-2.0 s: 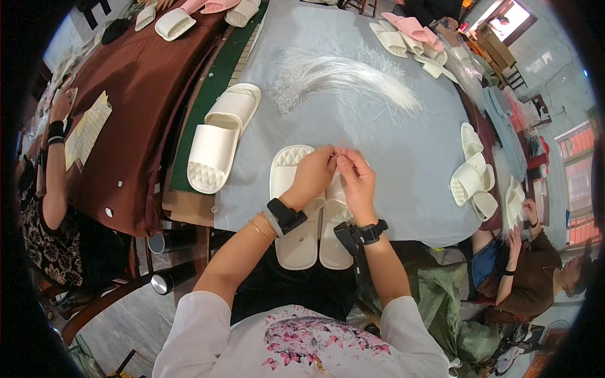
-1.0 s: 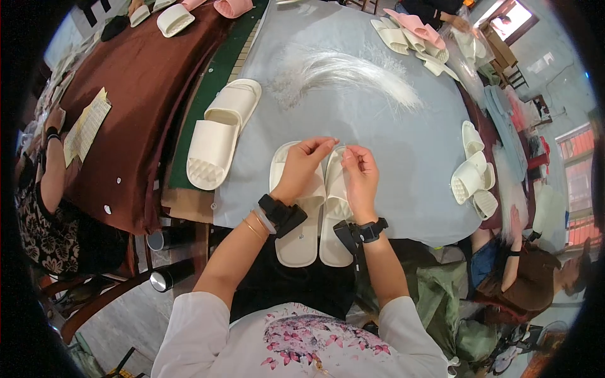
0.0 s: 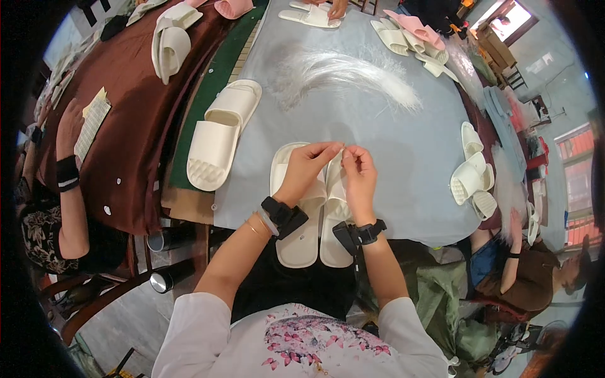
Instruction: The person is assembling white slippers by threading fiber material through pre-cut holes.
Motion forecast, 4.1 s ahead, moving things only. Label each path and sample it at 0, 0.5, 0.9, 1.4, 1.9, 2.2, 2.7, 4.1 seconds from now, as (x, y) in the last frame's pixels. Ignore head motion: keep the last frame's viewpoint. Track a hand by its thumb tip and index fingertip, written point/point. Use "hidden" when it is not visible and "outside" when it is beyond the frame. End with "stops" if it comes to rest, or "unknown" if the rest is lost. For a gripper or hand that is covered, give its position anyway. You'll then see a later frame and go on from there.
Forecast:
left hand: (335, 149)/(339, 147) (338, 153)/(336, 149) (336, 149)/(337, 144) (329, 149)/(330, 148) (332, 147)/(332, 147) (331, 148)/(332, 148) (327, 145)/(327, 145) (327, 146)/(327, 147)

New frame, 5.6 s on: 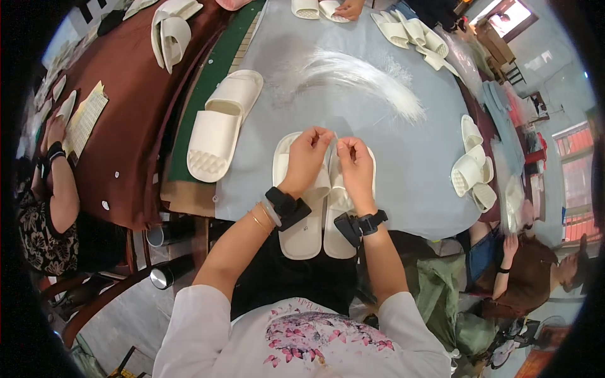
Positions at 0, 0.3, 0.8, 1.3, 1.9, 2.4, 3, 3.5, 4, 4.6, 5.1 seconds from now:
white slide slipper: (298, 197) (298, 197) (298, 197) (298, 197) (298, 197) (298, 197) (298, 197) (298, 197) (314, 194) (455, 155) (455, 155)
white slide slipper: (343, 199) (343, 199) (343, 199) (343, 199) (343, 199) (343, 199) (343, 199) (343, 199) (362, 190) (478, 178) (478, 178)
white slide slipper: (214, 136) (214, 136) (214, 136) (214, 136) (214, 136) (214, 136) (214, 136) (214, 136) (215, 135) (291, 166) (310, 196)
white slide slipper: (235, 96) (235, 96) (235, 96) (235, 96) (235, 96) (235, 96) (235, 96) (235, 96) (234, 100) (351, 135) (461, 195)
left hand: (330, 137)/(329, 138) (329, 138)/(328, 140) (329, 139)/(327, 141) (329, 139)/(327, 141) (330, 142)/(329, 142) (328, 137)/(327, 139) (328, 139)/(327, 141) (289, 119)/(267, 98) (231, 151)/(195, 116) (290, 207)/(264, 141) (292, 221)/(320, 176)
right hand: (340, 146)/(339, 147) (340, 146)/(339, 147) (339, 146)/(338, 147) (339, 146)/(338, 147) (340, 145)/(339, 147) (340, 145)/(339, 146) (339, 146)/(338, 146) (360, 172)/(365, 162) (327, 205)/(341, 188) (413, 170)/(424, 143) (499, 209)/(492, 187)

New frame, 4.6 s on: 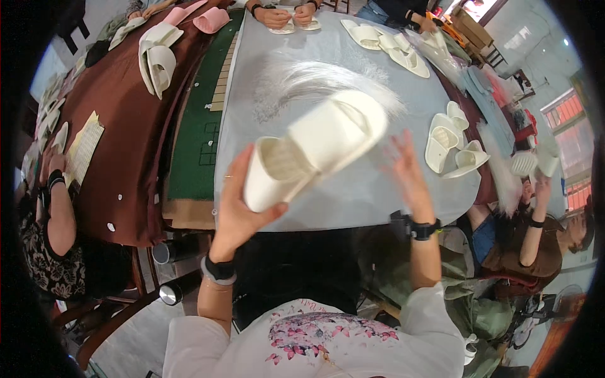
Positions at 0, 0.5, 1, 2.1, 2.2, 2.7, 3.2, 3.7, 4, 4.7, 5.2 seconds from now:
white slide slipper: (282, 170) (304, 197) (335, 184) stops
white slide slipper: (333, 134) (450, 178) (315, 177) (284, 170) (284, 170) (284, 170) (284, 170) (282, 174) (281, 179) (287, 188) (287, 188)
thin clear plastic strand: hidden hidden hidden hidden hidden hidden hidden hidden (393, 253) (381, 240) (359, 232)
left hand: (284, 207)/(254, 150) (289, 222)/(309, 175) (279, 148)/(267, 123) (370, 115)/(377, 101) (372, 113)/(377, 99) (375, 108)/(379, 94) (335, 136)/(337, 123) (332, 231)/(325, 192) (324, 241)/(327, 204) (323, 237)/(334, 244) (269, 237)/(273, 252)
right hand: (399, 160)/(406, 134) (491, 186)/(481, 166) (341, 129)/(330, 126) (366, 146)/(365, 140) (365, 151)/(363, 145) (467, 297)/(465, 300) (460, 219)/(454, 213) (453, 222)/(449, 216) (472, 255)/(471, 245) (453, 245)/(453, 234) (442, 240)/(439, 230)

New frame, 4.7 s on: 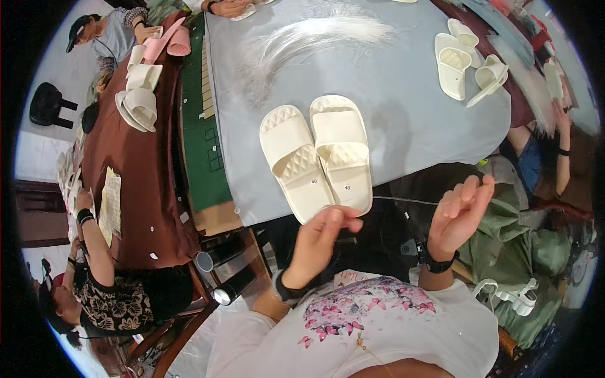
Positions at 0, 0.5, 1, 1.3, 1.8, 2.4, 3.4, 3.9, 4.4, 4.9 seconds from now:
thin clear plastic strand: (402, 199) (386, 190) (423, 176) (335, 224) (357, 246) (371, 254) (277, 141) (300, 131) (338, 129) (331, 141)
left hand: (336, 210)/(354, 213) (282, 223)/(292, 236) (250, 210)/(255, 206) (287, 209)/(292, 209) (340, 235)/(358, 228) (330, 226)/(322, 248) (299, 160)/(311, 171) (297, 135)/(298, 123) (341, 100)/(333, 101) (337, 127)/(329, 130)
right hand: (490, 190)/(488, 177) (480, 182)/(474, 171) (471, 216)/(469, 207) (371, 250)/(359, 247) (418, 250)/(418, 241) (406, 208)/(397, 208) (254, 119)/(259, 115) (309, 130)/(301, 126) (345, 156)/(337, 155) (337, 148)/(332, 144)

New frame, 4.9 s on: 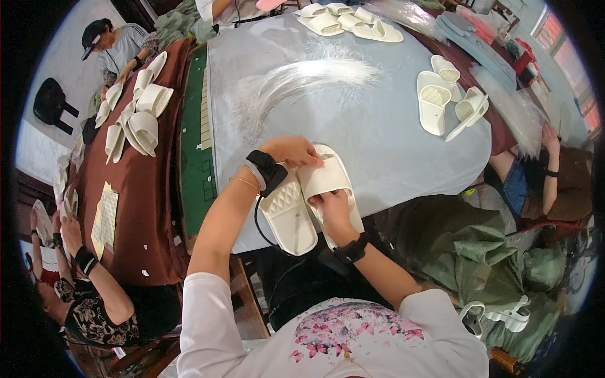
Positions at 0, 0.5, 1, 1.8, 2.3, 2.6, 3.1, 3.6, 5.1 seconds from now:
white slide slipper: (330, 192) (317, 190) stops
thin clear plastic strand: (316, 178) (295, 152) (293, 151) (297, 146) (290, 147) (285, 151) (276, 155) (283, 151) (283, 158)
left hand: (321, 165)/(314, 168) (294, 152)/(292, 154) (260, 148)/(276, 147) (294, 157)/(294, 148) (282, 154)/(286, 151) (273, 151)/(279, 147) (273, 156)/(278, 152) (273, 151)/(281, 149) (287, 161)/(286, 155)
right hand: (321, 185)/(317, 181) (300, 160)/(299, 154) (317, 115)/(313, 116) (299, 145)/(297, 143) (296, 150)/(295, 145) (293, 157)/(293, 153) (284, 155)/(283, 153) (290, 154)/(290, 151) (290, 161)/(288, 158)

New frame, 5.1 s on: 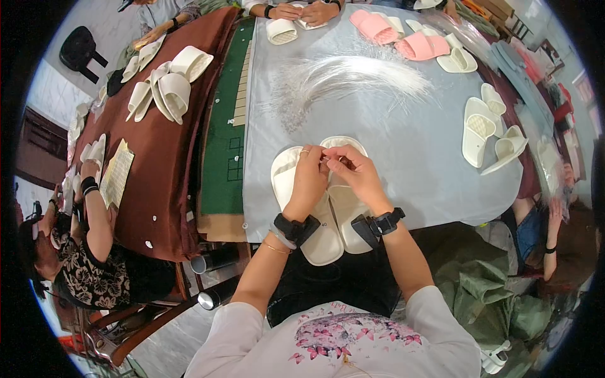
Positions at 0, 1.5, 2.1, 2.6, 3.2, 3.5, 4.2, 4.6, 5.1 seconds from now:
white slide slipper: (350, 196) (350, 196) (350, 196) (350, 196) (350, 196) (350, 196) (350, 196) (350, 196) (429, 167)
white slide slipper: (306, 206) (306, 206) (306, 206) (306, 206) (306, 206) (306, 206) (306, 206) (306, 206) (412, 126)
left hand: (326, 160)/(327, 153) (320, 157)/(321, 151) (323, 154)/(325, 154) (325, 158)/(324, 162) (316, 152)/(318, 155) (316, 155)/(317, 156) (324, 153)/(325, 154) (307, 145)/(293, 129) (180, 105)/(164, 110)
right hand: (331, 161)/(329, 158) (331, 160)/(333, 156) (334, 158)/(335, 155) (331, 163)/(333, 160) (331, 160)/(332, 157) (331, 163)/(333, 159) (339, 159)/(340, 157) (353, 150)/(353, 149) (428, 129)/(436, 109)

